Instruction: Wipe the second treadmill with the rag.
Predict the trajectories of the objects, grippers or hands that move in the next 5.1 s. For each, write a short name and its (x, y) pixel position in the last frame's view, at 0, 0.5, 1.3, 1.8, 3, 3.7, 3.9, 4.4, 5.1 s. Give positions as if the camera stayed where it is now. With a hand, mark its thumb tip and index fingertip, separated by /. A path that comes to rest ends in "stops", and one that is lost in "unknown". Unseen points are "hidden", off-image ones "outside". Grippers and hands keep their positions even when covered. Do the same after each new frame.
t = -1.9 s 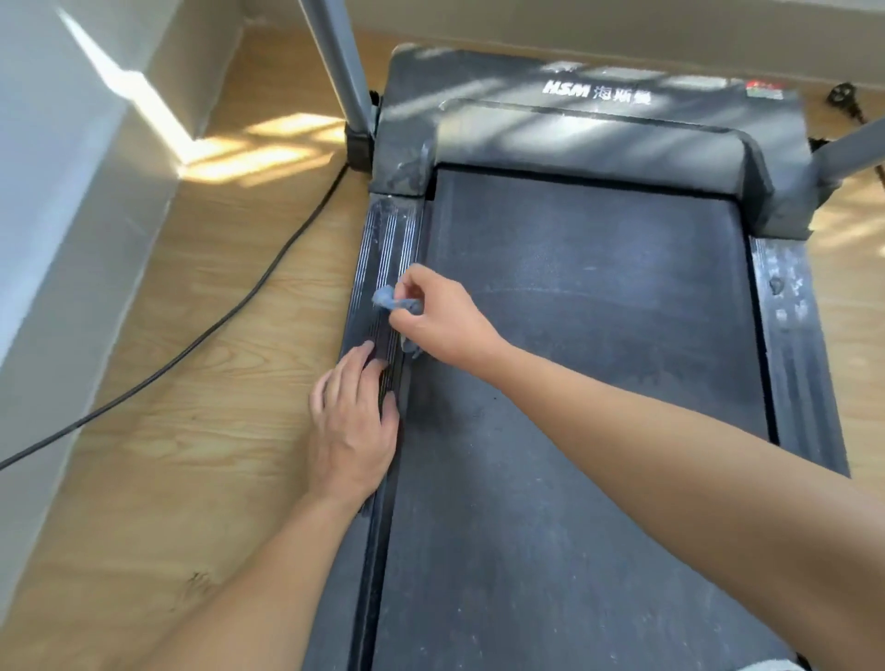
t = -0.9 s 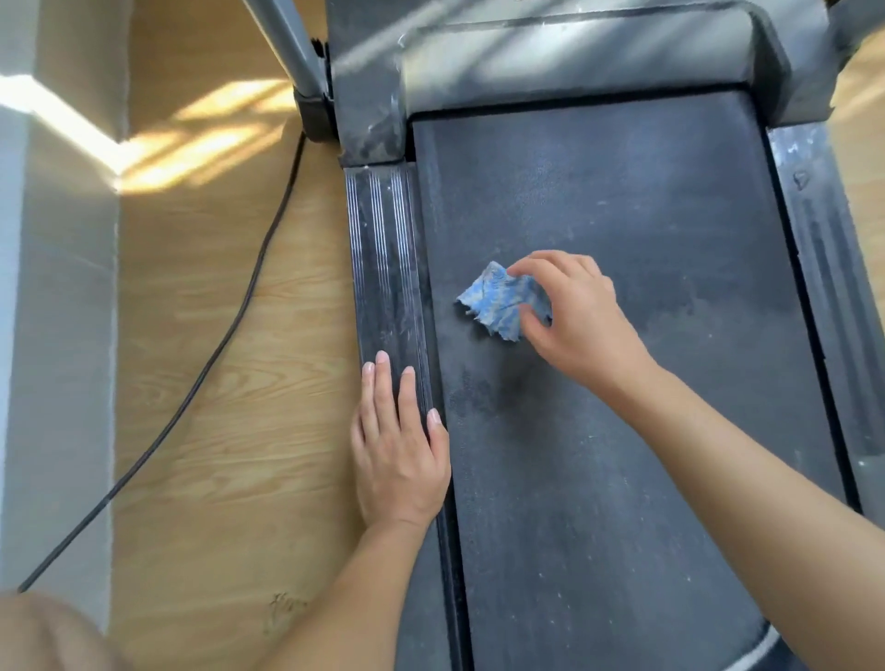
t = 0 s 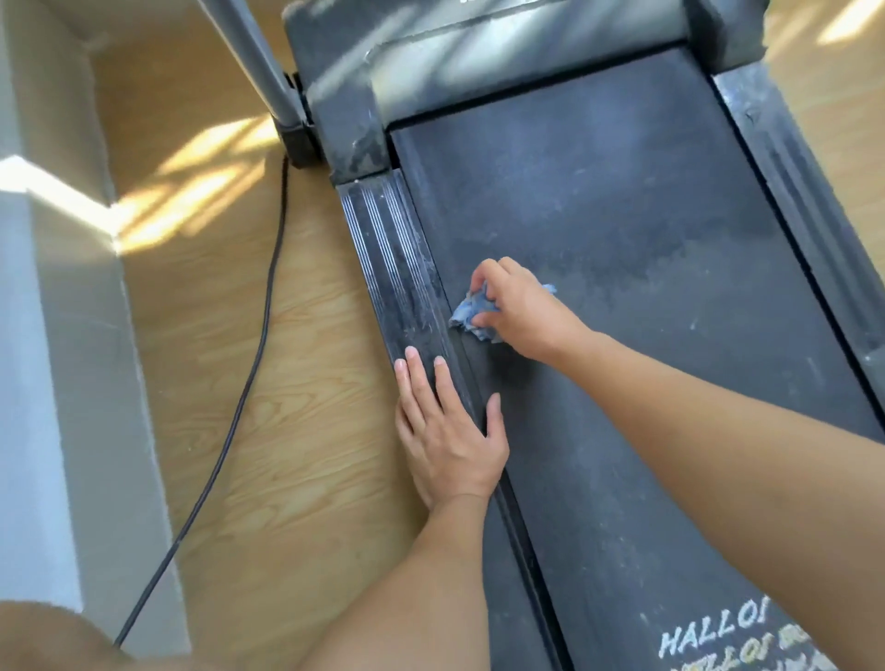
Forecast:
blue striped rag: (491, 310) (522, 384) (526, 364) (584, 400) (584, 257) (631, 246) (694, 382) (670, 217) (702, 195)
left hand: (488, 395)/(431, 362) (464, 408)/(427, 366) (457, 410)/(427, 368) (459, 409)/(428, 367) (471, 405)/(430, 370) (484, 406)/(433, 369) stops
right hand: (479, 318)/(478, 295) (510, 400)/(497, 398) (533, 365)/(530, 369) (588, 404)/(574, 408) (598, 261)/(590, 258) (651, 257)/(643, 251) (714, 395)/(707, 392) (692, 228)/(682, 226) (726, 202)/(718, 201)

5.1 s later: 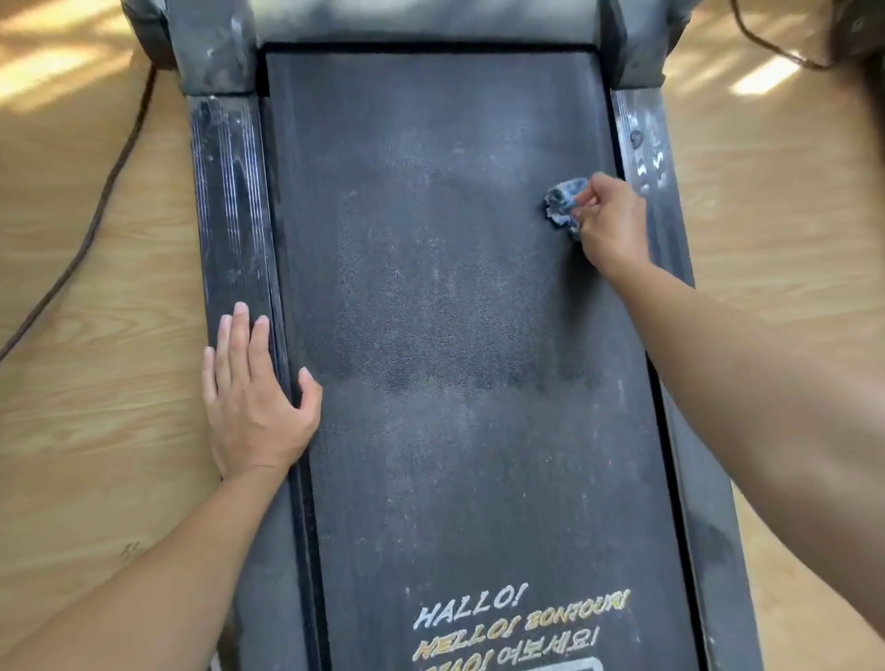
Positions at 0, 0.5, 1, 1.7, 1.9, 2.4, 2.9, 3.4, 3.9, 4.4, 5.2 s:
blue striped rag: (570, 205) (588, 253) (583, 359) (519, 368) (521, 339) (542, 328) (548, 319) (523, 306) (545, 293) (579, 293) (551, 321)
left hand: (297, 369)/(251, 318) (298, 369)/(251, 319) (298, 368)/(250, 315) (296, 373)/(253, 320) (282, 369)/(264, 327) (561, 309)/(570, 299) (583, 249)/(575, 264) (540, 193)/(539, 208) (480, 246)/(462, 216) (529, 332)/(531, 294) (551, 284)/(558, 292)
right hand: (589, 217)/(581, 214) (610, 276)/(594, 257) (600, 372)/(593, 367) (527, 373)/(542, 376) (524, 358)/(547, 327) (564, 308)/(535, 292) (569, 277)/(527, 292) (577, 344)/(547, 340) (570, 303)/(560, 273) (570, 297)/(557, 270) (576, 286)/(538, 295)

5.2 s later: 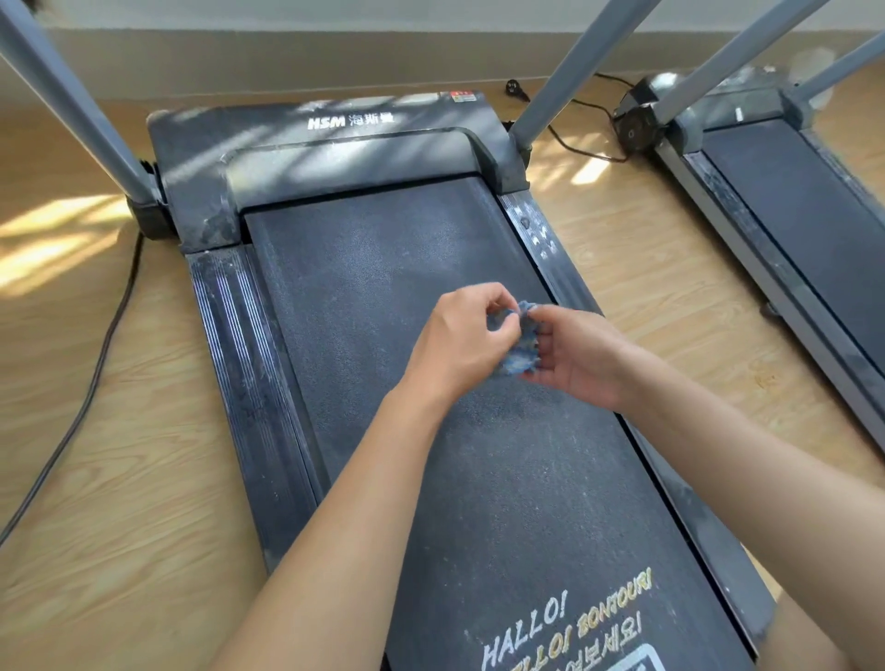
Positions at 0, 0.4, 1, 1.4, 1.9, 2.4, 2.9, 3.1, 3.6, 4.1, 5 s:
blue striped rag: (517, 340) (506, 328) (488, 324) (485, 339) (494, 361) (491, 341) (475, 308) (468, 302) (505, 266) (349, 293) (395, 296)
left hand: (511, 314)/(516, 318) (455, 307)/(485, 290) (472, 315)/(469, 309) (487, 309)/(490, 314) (490, 331)/(482, 315) (328, 357)/(321, 341) (305, 404)/(274, 375) (303, 401)/(272, 375) (304, 397)/(275, 373) (303, 401)/(277, 376) (308, 404)/(288, 390)
right hand: (525, 314)/(502, 327) (517, 303)/(506, 316) (522, 302)/(519, 319) (509, 293)/(467, 320) (490, 320)/(459, 334) (498, 314)/(481, 323) (496, 320)/(494, 296) (462, 315)/(469, 302) (499, 273)/(506, 267) (366, 305)/(361, 303) (410, 306)/(407, 301)

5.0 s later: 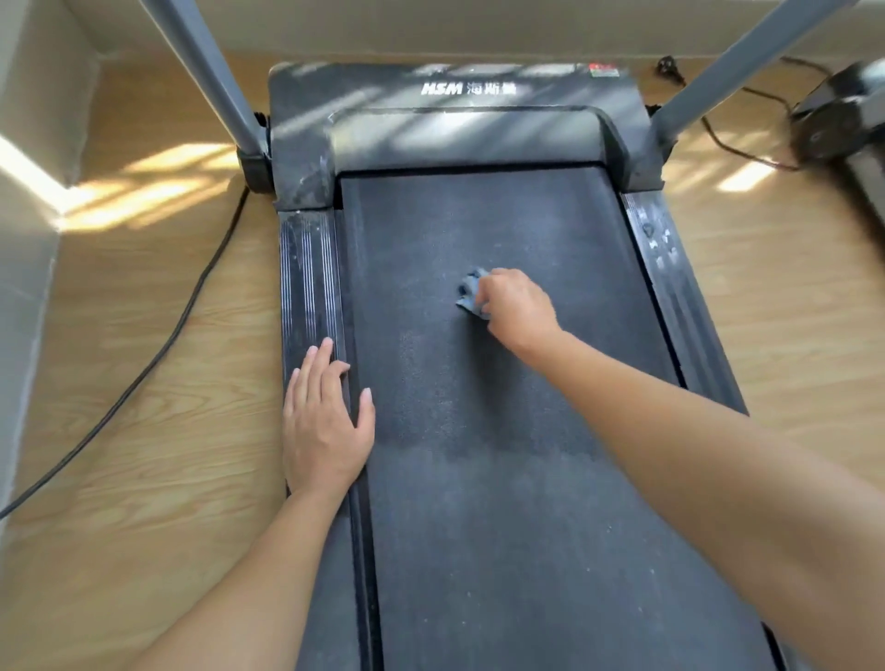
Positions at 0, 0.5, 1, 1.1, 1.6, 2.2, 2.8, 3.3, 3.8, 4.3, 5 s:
blue striped rag: (476, 292) (539, 314) (515, 330) (596, 326) (442, 352) (657, 366) (474, 395) (589, 410) (471, 437) (662, 435) (510, 496)
left hand: (360, 390)/(344, 371) (358, 445)/(344, 419) (351, 446)/(342, 422) (348, 444)/(341, 420) (350, 443)/(345, 417) (352, 444)/(347, 430) (347, 447)/(341, 420) (348, 444)/(345, 419) (328, 448)/(337, 423) (345, 445)/(345, 429) (528, 491)/(517, 465)
right hand: (490, 306)/(488, 300) (549, 324)/(544, 323) (527, 348)/(518, 339) (603, 346)/(603, 339) (437, 379)/(439, 378) (671, 383)/(667, 381) (490, 415)/(486, 417) (590, 430)/(580, 425) (498, 456)/(486, 455) (665, 447)/(661, 440) (520, 502)/(528, 500)

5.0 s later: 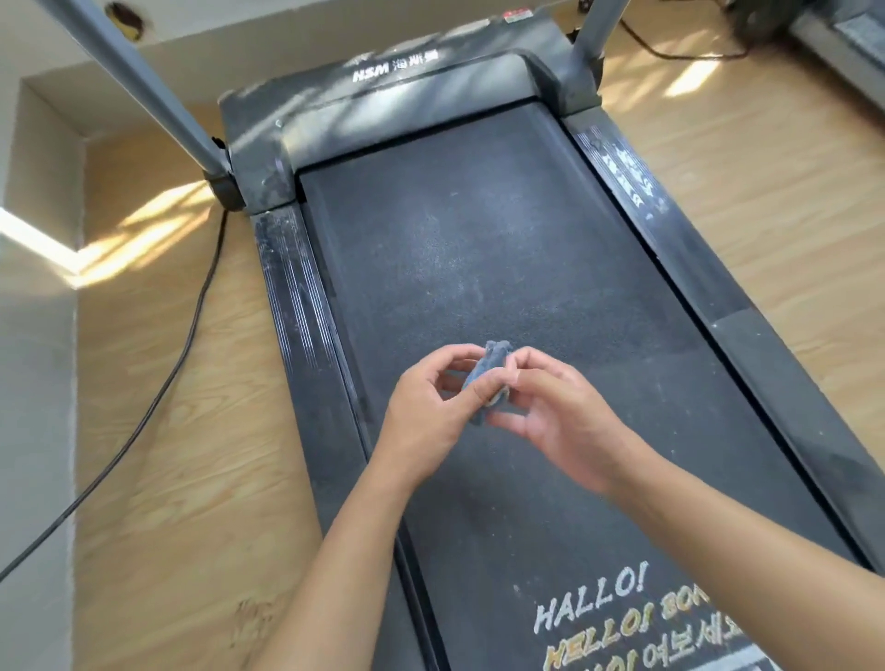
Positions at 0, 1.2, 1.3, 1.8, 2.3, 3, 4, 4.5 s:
blue striped rag: (488, 379) (491, 381) (486, 382) (492, 370) (485, 320) (515, 368) (551, 371) (531, 372)
left hand: (503, 370)/(492, 354) (415, 395)/(442, 339) (416, 395)/(456, 349) (480, 361)/(501, 324) (484, 334)/(480, 271) (463, 329)/(450, 343) (508, 363)/(505, 370) (501, 358)/(485, 366)
right hand: (495, 379)/(504, 377) (532, 389)/(520, 367) (539, 377)/(523, 367) (508, 371)/(505, 344) (523, 363)/(538, 335) (534, 346)/(517, 342) (583, 361)/(598, 329) (576, 380)/(587, 366)

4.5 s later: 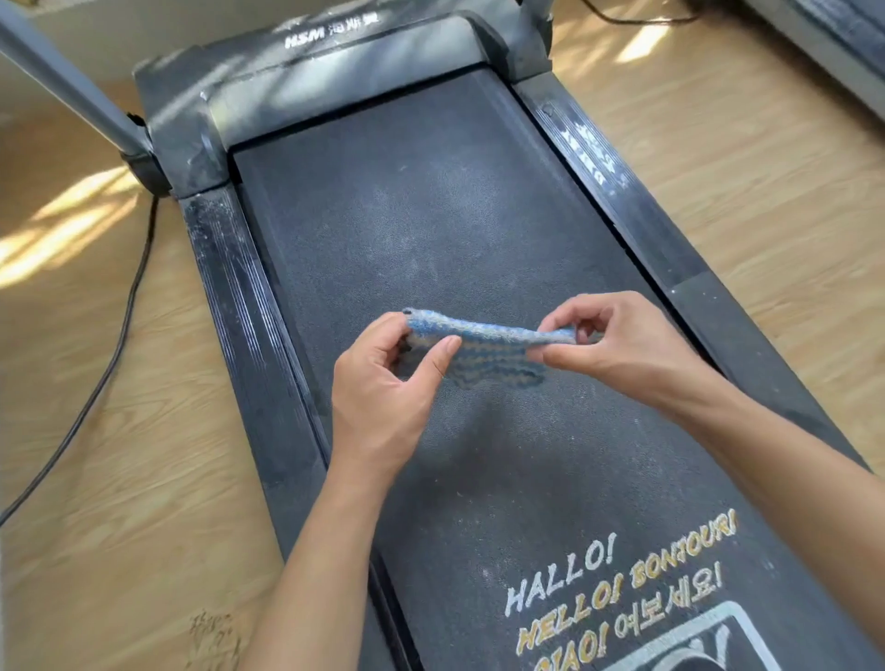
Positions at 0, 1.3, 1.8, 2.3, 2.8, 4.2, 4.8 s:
blue striped rag: (484, 349) (449, 375) (353, 430) (377, 418) (412, 474) (450, 466) (490, 520)
left hand: (450, 336)/(435, 346) (414, 377)/(398, 365) (317, 476)/(305, 452) (326, 476)/(308, 432) (319, 481)/(312, 437) (325, 470)/(313, 439) (341, 465)/(313, 441)
right hand: (533, 354)/(543, 339) (447, 373)/(466, 368) (377, 426)/(391, 422) (356, 462)/(350, 408) (376, 525)/(380, 454) (408, 519)/(426, 443) (439, 572)/(467, 490)

